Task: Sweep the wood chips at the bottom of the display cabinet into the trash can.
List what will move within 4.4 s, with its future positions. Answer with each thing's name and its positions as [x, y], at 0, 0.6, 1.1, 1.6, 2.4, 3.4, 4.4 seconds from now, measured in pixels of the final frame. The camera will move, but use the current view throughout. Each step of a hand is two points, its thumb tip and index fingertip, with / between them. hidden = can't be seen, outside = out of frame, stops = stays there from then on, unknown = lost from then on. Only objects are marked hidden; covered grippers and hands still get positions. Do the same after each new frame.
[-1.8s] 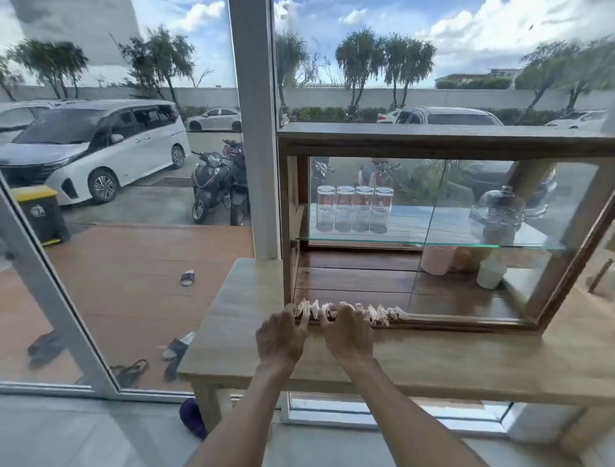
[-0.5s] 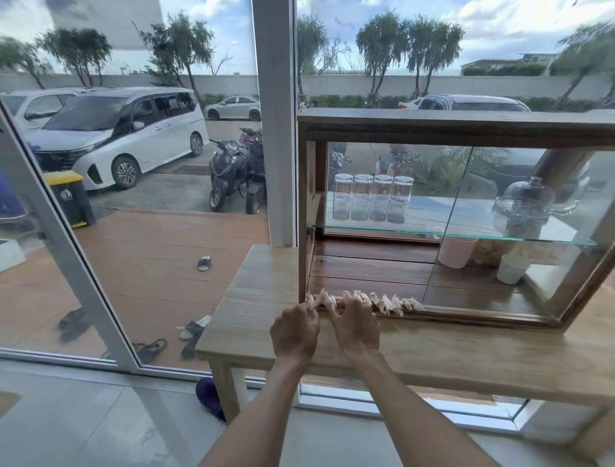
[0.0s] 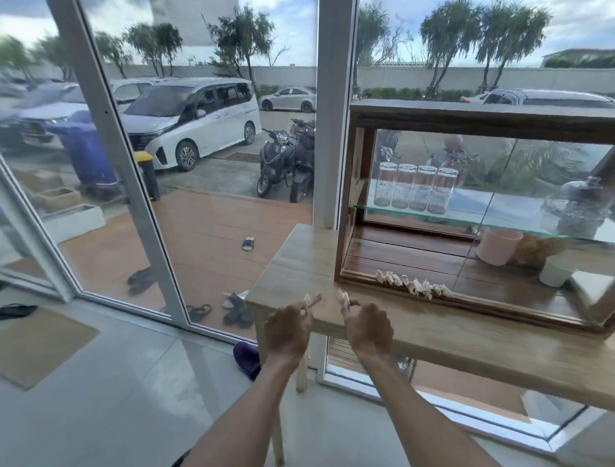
bunch of pale wood chips: [311, 301] [218, 417] outside outside outside hidden hidden
bunch of pale wood chips: [344, 299] [253, 392] outside [197, 461] hidden hidden hidden
left hand: [311, 306]/[308, 309] [214, 420]/[214, 421] outside outside [190, 448]/[179, 440] [339, 294]/[328, 284] [397, 277]/[377, 279]
right hand: [340, 299]/[347, 301] [253, 396]/[259, 395] outside [199, 461]/[203, 464] [223, 432]/[227, 420] [380, 299]/[378, 292] [397, 274]/[406, 280]

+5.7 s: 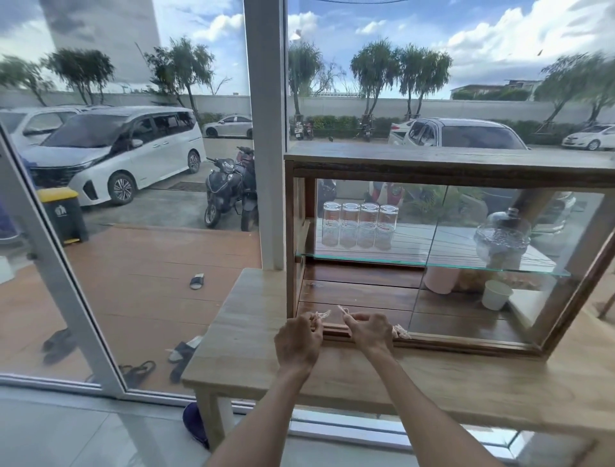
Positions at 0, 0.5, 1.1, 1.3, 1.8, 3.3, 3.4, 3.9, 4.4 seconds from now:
bunch of pale wood chips: [320, 316] [265, 359] outside outside outside hidden hidden hidden hidden
bunch of pale wood chips: [344, 312] [288, 348] outside outside outside hidden hidden hidden hidden
bunch of pale wood chips: [396, 331] [396, 331] [396, 331] [396, 331] [396, 331] [396, 331] [396, 331] [396, 331] [381, 335]
left hand: [319, 318]/[317, 318] [264, 355]/[261, 355] outside outside outside [140, 425]/[127, 418] [168, 404]/[156, 397] [339, 358]/[324, 347] [387, 342]/[369, 336]
right hand: [342, 312]/[346, 317] [286, 348]/[290, 353] outside outside outside [178, 414]/[187, 396] [208, 401]/[216, 382] [372, 357]/[374, 352] [397, 341]/[402, 330]

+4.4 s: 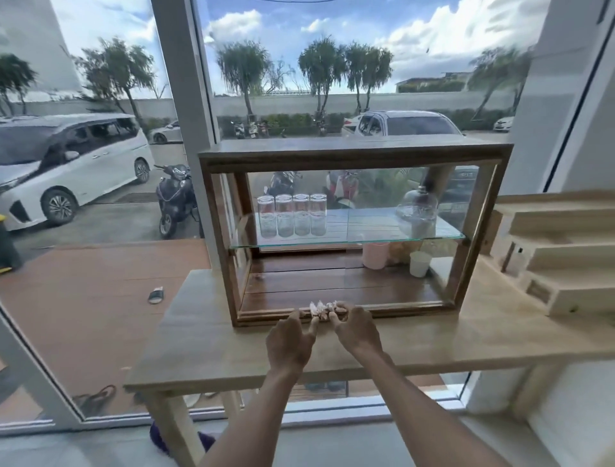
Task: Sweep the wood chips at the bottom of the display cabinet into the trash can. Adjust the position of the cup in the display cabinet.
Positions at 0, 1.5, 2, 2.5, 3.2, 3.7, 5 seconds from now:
bunch of pale wood chips: [317, 311] [290, 313] [201, 365] outside outside outside hidden
bunch of pale wood chips: [333, 309] [316, 313] [232, 355] [110, 444] outside outside hidden
left hand: [318, 316]/[304, 313] [291, 317]/[288, 320] [203, 370]/[199, 375] outside outside outside [107, 402]/[98, 387]
right hand: [329, 313]/[335, 304] [312, 309]/[316, 319] [225, 353]/[232, 357] [94, 447]/[106, 449] outside outside [151, 389]/[159, 361]

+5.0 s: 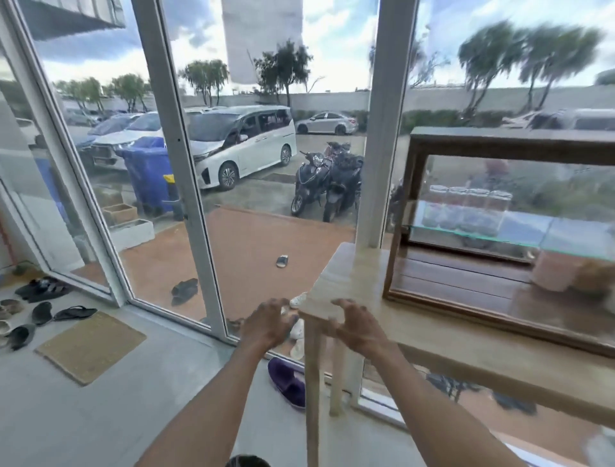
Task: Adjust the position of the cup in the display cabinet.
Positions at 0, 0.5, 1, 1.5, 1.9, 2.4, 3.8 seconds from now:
sliding glass cabinet door: [586, 250] [586, 250] [586, 250] [611, 259] [600, 258] [595, 257] [521, 247]
left hand: [298, 315]/[290, 303] [440, 323]/[427, 305] [491, 349]/[464, 326] [491, 350]/[464, 320] [490, 350]/[465, 319] [489, 351]/[466, 320] [485, 348]/[465, 319]
right hand: [329, 319]/[332, 301] [491, 321]/[495, 307] outside outside outside outside [610, 281]/[611, 271]

